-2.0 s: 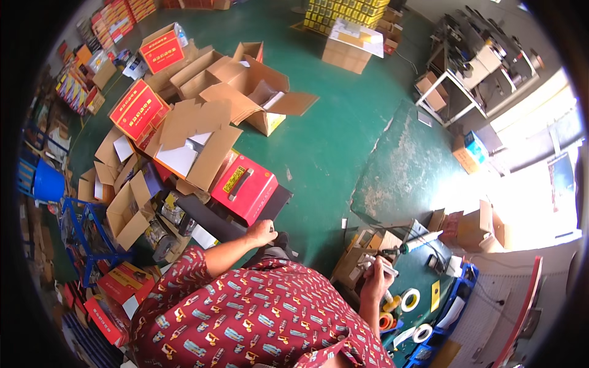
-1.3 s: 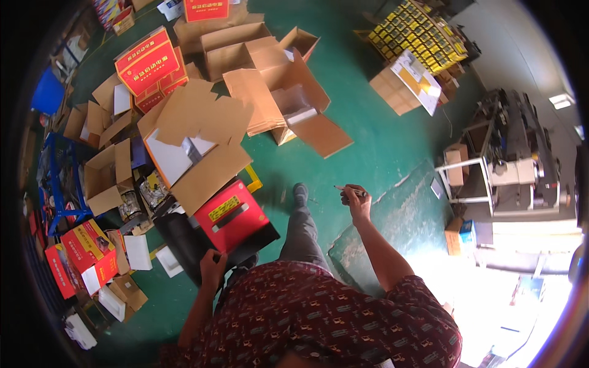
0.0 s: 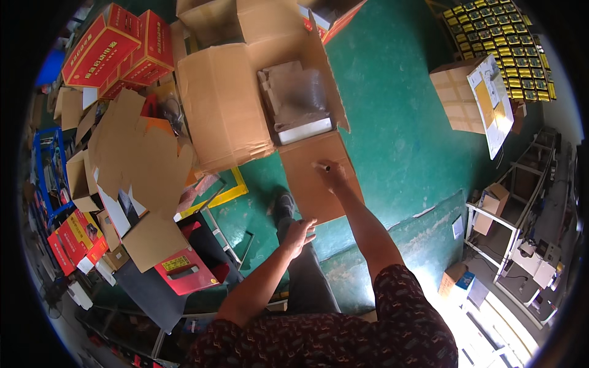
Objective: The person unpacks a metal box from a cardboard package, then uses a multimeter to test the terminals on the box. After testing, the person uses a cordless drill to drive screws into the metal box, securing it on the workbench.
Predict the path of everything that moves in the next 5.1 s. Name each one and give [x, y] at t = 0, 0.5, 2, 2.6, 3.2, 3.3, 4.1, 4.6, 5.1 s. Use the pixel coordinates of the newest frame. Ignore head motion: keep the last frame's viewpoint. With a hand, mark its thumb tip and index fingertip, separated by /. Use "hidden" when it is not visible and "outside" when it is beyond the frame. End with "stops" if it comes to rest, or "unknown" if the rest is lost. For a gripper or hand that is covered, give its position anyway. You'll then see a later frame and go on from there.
white marker pen: [324, 167] [326, 174] outside outside outside outside outside stops
left hand: [313, 219]/[314, 219] [311, 216]/[312, 216] outside outside outside/[288, 367] outside [267, 363]/[277, 365] [273, 361]/[282, 364] [271, 366]/[281, 367]
right hand: [316, 166]/[317, 163] [318, 172]/[322, 169] outside outside [184, 334]/[177, 325] [180, 332]/[176, 326] [140, 364]/[140, 363] [159, 360]/[156, 361] [150, 363]/[150, 359]

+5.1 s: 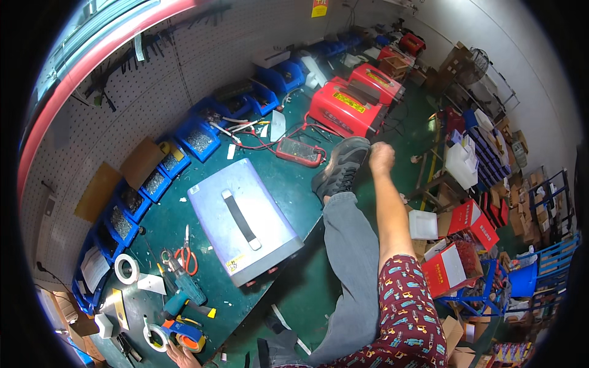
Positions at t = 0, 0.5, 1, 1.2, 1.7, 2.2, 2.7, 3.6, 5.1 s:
left hand: [185, 347]/[170, 341] [186, 339]/[169, 331] [186, 332]/[169, 326] [183, 333]/[167, 327] [223, 305]/[210, 291] [251, 268]/[238, 260] [243, 267]/[230, 259] [242, 266]/[235, 259] [267, 276]/[242, 269]
right hand: [377, 145]/[376, 149] [432, 186]/[432, 181] [412, 278]/[410, 281] [393, 320]/[393, 319] [327, 298]/[328, 290] [369, 357]/[368, 355] [373, 359]/[371, 356] [373, 360]/[371, 358] [301, 222]/[298, 226]

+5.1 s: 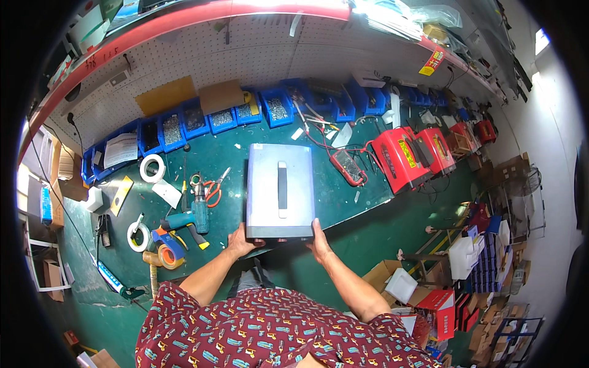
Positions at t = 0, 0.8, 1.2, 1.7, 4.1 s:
blue-grey metal box with handle and terminals: [280, 193] [284, 156] [280, 139] [278, 132] [284, 134]
red multimeter: [348, 167] [348, 167] [348, 167] hidden [449, 131]
left hand: [264, 243]/[246, 226] [258, 170]/[253, 171] [253, 150]/[252, 164] [254, 140]/[251, 155] [91, 274]/[87, 270]
right hand: [317, 218]/[311, 221] [320, 135]/[310, 131] [312, 112]/[302, 118] [310, 107]/[299, 116] [442, 144]/[444, 137]

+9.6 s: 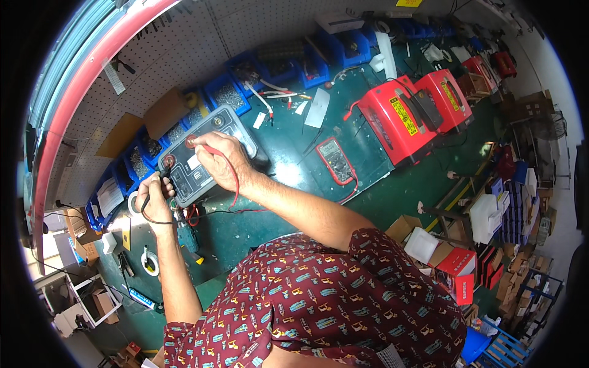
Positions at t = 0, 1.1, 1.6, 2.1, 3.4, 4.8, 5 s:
red test probe with lead: [208, 148] [358, 112] [349, 136] [277, 162] [231, 178] [163, 176] [161, 175]
black test probe with lead: [161, 177] [355, 123] [341, 139] [248, 172] [230, 179] [233, 128] [234, 129]
left hand: [153, 176]/[158, 174] [167, 157]/[159, 145] [175, 167]/[160, 156] [261, 200]/[242, 181] [213, 193]/[199, 172] [149, 185]/[157, 174] [148, 184]/[155, 174]
right hand: [199, 150]/[199, 143] [356, 127]/[345, 119] [334, 146]/[333, 135] [245, 178]/[233, 172] [241, 194]/[223, 148] [224, 130]/[224, 122] [224, 131]/[224, 122]

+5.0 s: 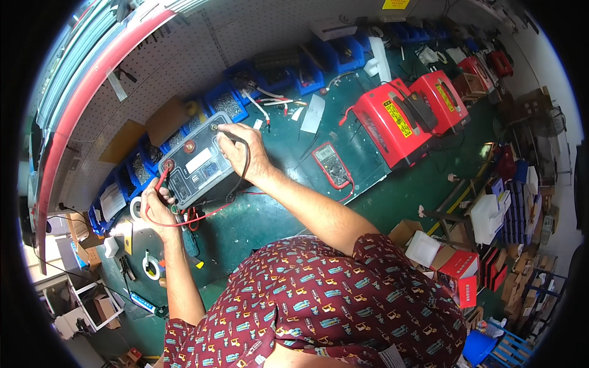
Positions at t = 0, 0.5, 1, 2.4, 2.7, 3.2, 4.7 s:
red multimeter: [331, 166] [331, 166] [331, 166] [324, 160] [341, 156] stops
red test probe with lead: [161, 180] [162, 180] [161, 181] [352, 145] stops
black test probe with lead: [230, 135] [230, 135] [229, 136] [340, 147] hidden hidden hidden
left hand: [148, 188]/[156, 178] [149, 188]/[156, 178] [148, 188]/[156, 178] [279, 232]/[277, 221] [302, 223]/[303, 211] [280, 248]/[279, 237] [294, 222]/[293, 215]
right hand: [220, 136]/[220, 128] [220, 136]/[220, 128] [220, 137]/[220, 128] [324, 183]/[316, 171] [346, 186]/[341, 184] [364, 260]/[364, 260] [380, 233]/[378, 235]

